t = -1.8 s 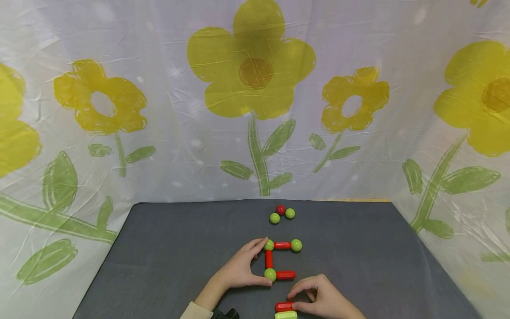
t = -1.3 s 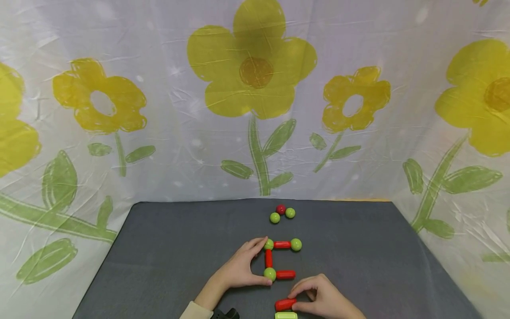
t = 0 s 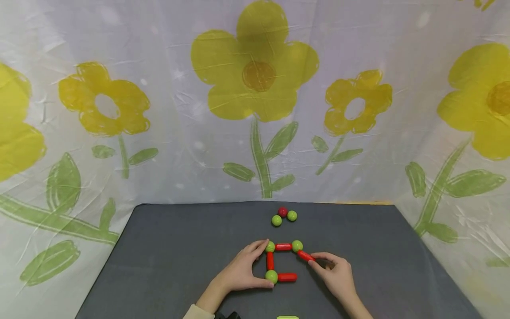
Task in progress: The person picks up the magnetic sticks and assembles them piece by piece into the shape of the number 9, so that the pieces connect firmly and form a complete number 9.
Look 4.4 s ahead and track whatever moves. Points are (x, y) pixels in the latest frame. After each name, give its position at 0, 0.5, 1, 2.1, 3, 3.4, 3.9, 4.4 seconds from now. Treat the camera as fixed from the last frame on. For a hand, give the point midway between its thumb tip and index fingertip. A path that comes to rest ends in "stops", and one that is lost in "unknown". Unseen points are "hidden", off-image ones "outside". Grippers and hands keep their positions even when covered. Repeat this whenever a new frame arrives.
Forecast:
right hand: (301, 256) (304, 256) (299, 259) (297, 264) (298, 259) (298, 254) (296, 227) (288, 213)

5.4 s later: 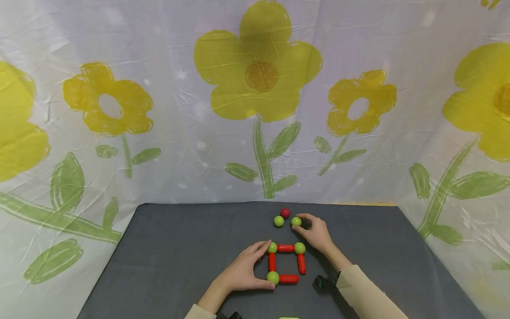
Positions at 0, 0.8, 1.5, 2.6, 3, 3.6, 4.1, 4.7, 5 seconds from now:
green magnetic ball: (296, 222) (307, 250) (306, 281) stops
right hand: (288, 221) (298, 247) (298, 279) (296, 277) (296, 277) (297, 278) (302, 261) (292, 244) (291, 244)

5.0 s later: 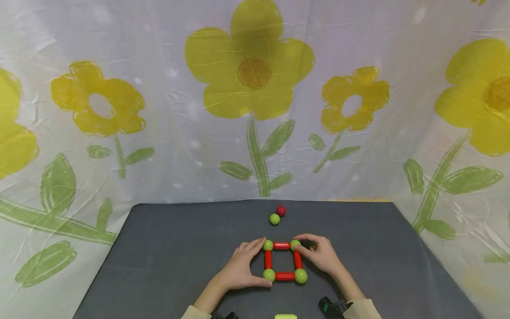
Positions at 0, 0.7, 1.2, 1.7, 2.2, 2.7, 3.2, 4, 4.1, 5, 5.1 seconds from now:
green magnetic ball: (300, 276) (300, 275) (298, 273) (297, 267) stops
lime green magnetic stick: (286, 316) (286, 316) (286, 316) (286, 316) (286, 316) (286, 316) (286, 316) (286, 316) (286, 315) (314, 279) (312, 279)
right hand: (286, 241) (292, 259) (291, 257) (288, 256) (287, 257) (290, 252) (284, 290) (284, 311) (284, 309) (309, 279) (307, 279)

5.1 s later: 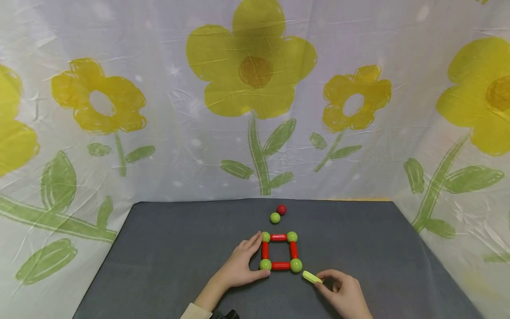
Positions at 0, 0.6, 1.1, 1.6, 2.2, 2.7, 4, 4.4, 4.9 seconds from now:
lime green magnetic stick: (312, 277) (311, 276) (309, 279) (303, 283) stops
right hand: (308, 278) (306, 277) (307, 277) (301, 283) (300, 284) (301, 263) (267, 213) (266, 214) (275, 219)

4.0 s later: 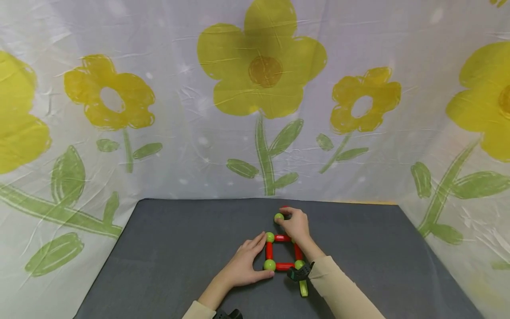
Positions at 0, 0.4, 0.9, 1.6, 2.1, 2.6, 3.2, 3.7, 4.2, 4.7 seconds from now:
green magnetic ball: (278, 218) (278, 218) (288, 222) (315, 286) (313, 305) (310, 303) stops
left hand: (266, 249) (266, 250) (266, 250) (266, 249) (266, 249) (266, 249) (281, 252) (302, 281) (297, 284) (298, 284)
right hand: (271, 213) (270, 214) (279, 220) (306, 280) (305, 299) stops

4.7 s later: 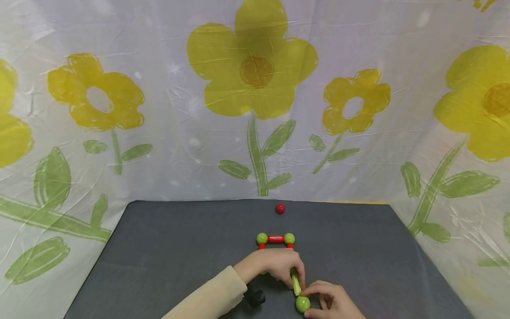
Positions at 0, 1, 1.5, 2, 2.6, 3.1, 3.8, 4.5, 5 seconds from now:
left hand: (291, 285) (255, 250) (256, 250) (256, 250) (256, 249) (256, 249) (255, 248) (272, 302) outside
right hand: (296, 298) (295, 299) (293, 299) (296, 295) (290, 246) (284, 247) stops

